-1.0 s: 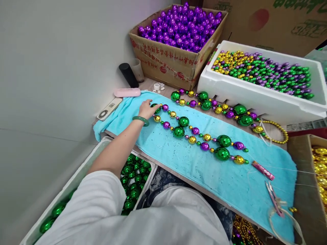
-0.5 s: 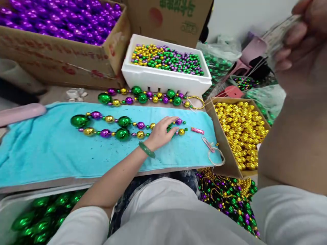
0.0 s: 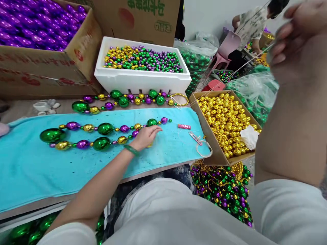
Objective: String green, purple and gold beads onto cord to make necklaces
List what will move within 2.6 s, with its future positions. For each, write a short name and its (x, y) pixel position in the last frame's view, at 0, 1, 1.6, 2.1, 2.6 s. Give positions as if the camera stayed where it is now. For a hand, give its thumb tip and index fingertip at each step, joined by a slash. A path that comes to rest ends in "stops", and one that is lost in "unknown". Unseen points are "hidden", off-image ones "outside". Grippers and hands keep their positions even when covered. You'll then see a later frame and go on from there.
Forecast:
green, purple and gold bead strand on cord: (105, 134) (105, 128) (104, 126) (104, 127) (101, 128)
long thin beading needle with cord: (253, 58) (213, 91) (193, 96) (197, 102) hidden
left hand: (160, 130)/(162, 132) (120, 146)/(125, 141) (145, 135)/(146, 130) (149, 134)/(151, 137) (126, 145)/(126, 147)
right hand: (289, 21)/(285, 16) (209, 110)/(208, 111) (194, 113)/(192, 115) (201, 111)/(200, 113) (190, 125)/(187, 126)

